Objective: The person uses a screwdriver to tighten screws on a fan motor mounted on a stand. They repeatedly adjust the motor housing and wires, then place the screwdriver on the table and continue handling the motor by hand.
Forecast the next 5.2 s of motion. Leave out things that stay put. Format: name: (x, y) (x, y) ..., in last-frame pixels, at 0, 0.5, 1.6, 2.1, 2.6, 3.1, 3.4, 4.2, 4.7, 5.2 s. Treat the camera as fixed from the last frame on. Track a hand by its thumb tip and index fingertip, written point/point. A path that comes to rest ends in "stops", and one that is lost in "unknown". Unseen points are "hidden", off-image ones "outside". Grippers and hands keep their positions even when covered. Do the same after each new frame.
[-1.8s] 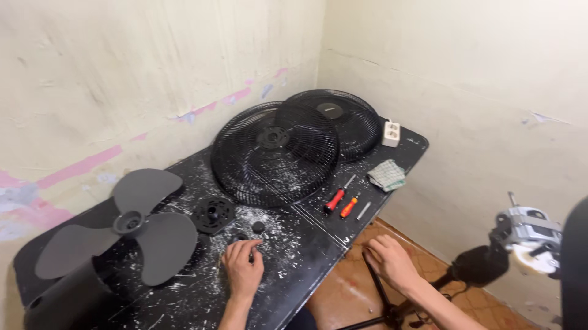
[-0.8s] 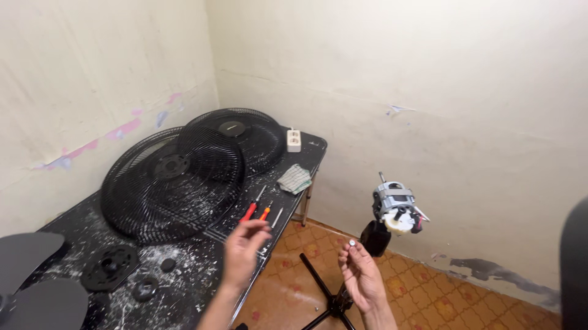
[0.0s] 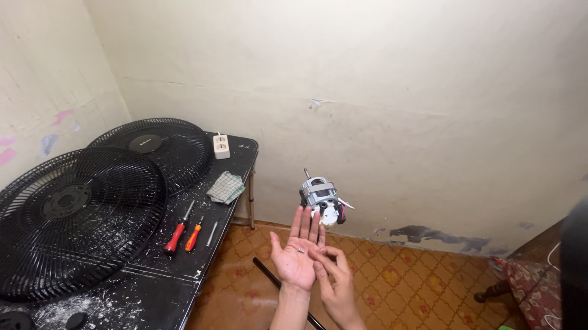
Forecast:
small orange and red screwdriver: (194, 237) (194, 237) (194, 237) (194, 237) (201, 230) (297, 249) (356, 243) (327, 241) (330, 248) (340, 261)
fan motor on black stand: (321, 195) (321, 195) (321, 195) (321, 195) (321, 195) (321, 195) (321, 195) (318, 202) (323, 208) (327, 213)
small silver screw: (301, 251) (294, 258) (207, 251) (163, 261) (166, 262) (169, 261) hidden hidden hidden hidden
left hand: (270, 230)/(302, 207) (265, 235)/(297, 215) (204, 253)/(216, 247) (160, 265)/(165, 263) (164, 268)/(169, 261) (166, 267)/(172, 262) (226, 248)/(230, 246) (297, 220)/(299, 220) (301, 220)/(303, 218) (294, 234)/(296, 229)
right hand: (317, 264)/(311, 254) (310, 275)/(307, 267) (213, 258)/(211, 250) (187, 234)/(199, 223) (202, 226)/(214, 214) (299, 252)/(293, 243) (341, 239)/(345, 231) (309, 247)/(314, 227) (311, 248)/(320, 236) (322, 257)/(333, 239)

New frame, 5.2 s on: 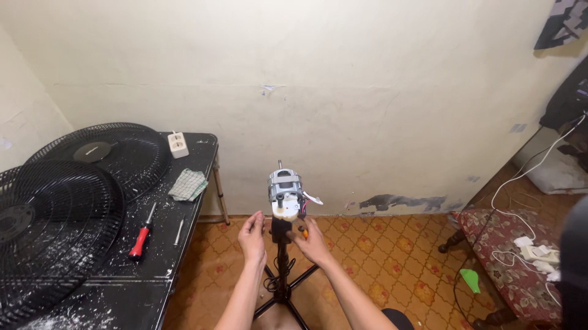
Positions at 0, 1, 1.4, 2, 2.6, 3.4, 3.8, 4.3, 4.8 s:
small orange and red screwdriver: (304, 232) (308, 256) (313, 252) (335, 245) (325, 198) (328, 205) (321, 211) (316, 215) (320, 218)
fan motor on black stand: (286, 189) (284, 185) (284, 185) (280, 188) (282, 187) (283, 185) (280, 181) (279, 180) (272, 188)
left hand: (259, 216)/(261, 211) (294, 242)/(296, 237) (296, 242)/(299, 235) (274, 221)/(264, 213) (293, 222)/(286, 210) (287, 220)/(288, 212) (297, 222)/(287, 211) (296, 223)/(287, 208) (290, 233)/(287, 220)
right hand: (287, 232)/(296, 214) (302, 242)/(296, 247) (307, 242)/(304, 245) (325, 234)/(323, 245) (314, 192)/(314, 203) (317, 198)/(314, 206) (309, 205)/(311, 217) (304, 212)/(300, 218) (311, 201)/(307, 212)

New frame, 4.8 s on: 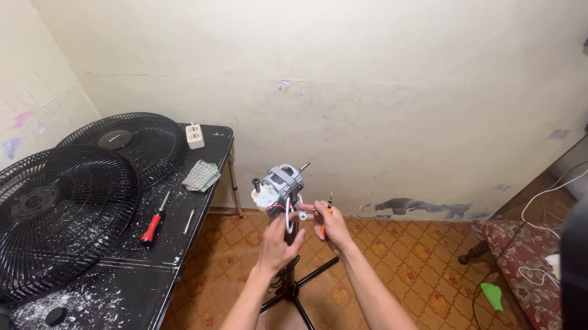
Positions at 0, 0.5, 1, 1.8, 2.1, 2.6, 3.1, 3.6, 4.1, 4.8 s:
small orange and red screwdriver: (326, 218) (325, 218) (333, 215) (327, 225) (325, 221) (321, 229) (324, 230) (325, 233) (324, 232) (333, 206)
fan motor on black stand: (279, 185) (277, 182) (279, 181) (290, 182) (292, 181) (291, 186) (294, 184) (298, 183) (294, 182) (283, 184)
left hand: (295, 232)/(293, 218) (261, 214)/(264, 208) (273, 219)/(274, 217) (292, 220)/(279, 191) (294, 214)/(286, 193) (298, 217)/(280, 210) (297, 226)/(292, 210) (303, 226)/(300, 213) (303, 226)/(296, 219) (280, 214)/(276, 208)
right hand: (318, 200)/(313, 212) (316, 202)/(312, 214) (321, 204)/(317, 212) (318, 221)/(322, 201) (317, 212)/(315, 203) (307, 226)/(305, 232) (311, 223)/(310, 227) (315, 222)/(314, 225) (310, 221)/(310, 227) (322, 197)/(318, 194)

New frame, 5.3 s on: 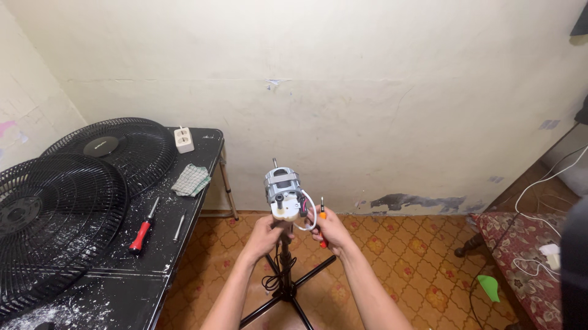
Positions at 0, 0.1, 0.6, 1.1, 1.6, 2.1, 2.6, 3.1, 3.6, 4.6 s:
small orange and red screwdriver: (322, 221) (325, 223) (327, 230) (317, 228) (315, 234) (311, 241) (315, 236) (313, 238) (313, 238) (330, 250)
left hand: (287, 223)/(291, 223) (287, 223)/(292, 224) (289, 221)/(289, 222) (284, 219)/(288, 220) (284, 220)/(288, 220) (286, 225)/(288, 221) (288, 223)/(291, 218) (281, 222)/(278, 216) (286, 218)/(284, 213) (285, 232)/(280, 231)
right hand: (309, 212)/(309, 214) (311, 215)/(310, 217) (317, 219)/(309, 218) (302, 216)/(300, 223) (302, 217)/(298, 220) (301, 219)/(297, 222) (302, 219)/(306, 225) (300, 219)/(303, 225) (301, 220)/(299, 226) (320, 234)/(315, 239)

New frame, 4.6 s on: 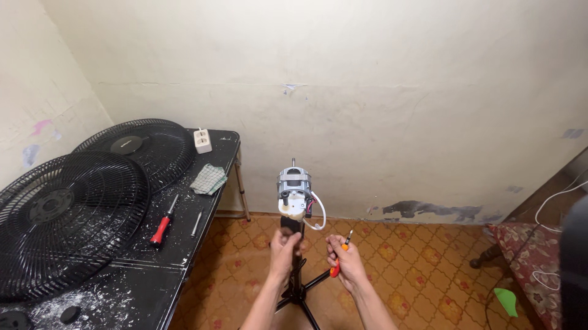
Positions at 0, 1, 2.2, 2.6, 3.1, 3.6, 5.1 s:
small orange and red screwdriver: (342, 253) (342, 255) (331, 239) (324, 241) (325, 241) (334, 241) (337, 244)
fan motor on black stand: (294, 186) (294, 189) (295, 189) (293, 186) (297, 187) (312, 184) (310, 185)
left hand: (298, 233)/(293, 231) (306, 234)/(304, 232) (301, 228)/(302, 229) (300, 227)/(303, 228) (292, 221)/(285, 181) (312, 218)/(305, 181) (310, 218)/(301, 184)
right hand: (332, 236)/(327, 241) (327, 246)/(324, 244) (314, 232)/(310, 223) (310, 227)/(307, 224) (310, 226)/(308, 229) (322, 224)/(319, 224) (328, 224)/(333, 219)

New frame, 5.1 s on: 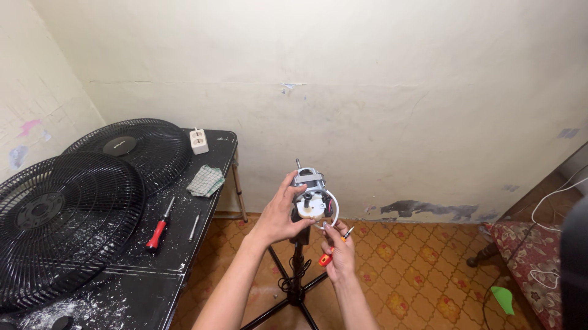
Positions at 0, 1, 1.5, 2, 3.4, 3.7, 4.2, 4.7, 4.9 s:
small orange and red screwdriver: (337, 247) (331, 249) (328, 247) (331, 243) (333, 252) (319, 238) (335, 244) (318, 232) (317, 231)
fan motor on black stand: (310, 188) (309, 188) (305, 187) (300, 190) (295, 188) stops
left hand: (311, 222)/(302, 187) (311, 223)/(302, 187) (298, 221)/(286, 193) (302, 228)/(306, 224) (299, 227)/(298, 221) (301, 228)/(303, 222) (294, 227)/(298, 225) (294, 227)/(293, 224) (298, 227)/(299, 224)
right hand: (328, 227)/(333, 222) (324, 228)/(324, 224) (320, 226)/(322, 221) (315, 226)/(317, 220) (321, 245)/(323, 241) (309, 234)/(311, 223) (327, 239)/(326, 237) (312, 227)/(308, 222) (309, 228)/(307, 226)

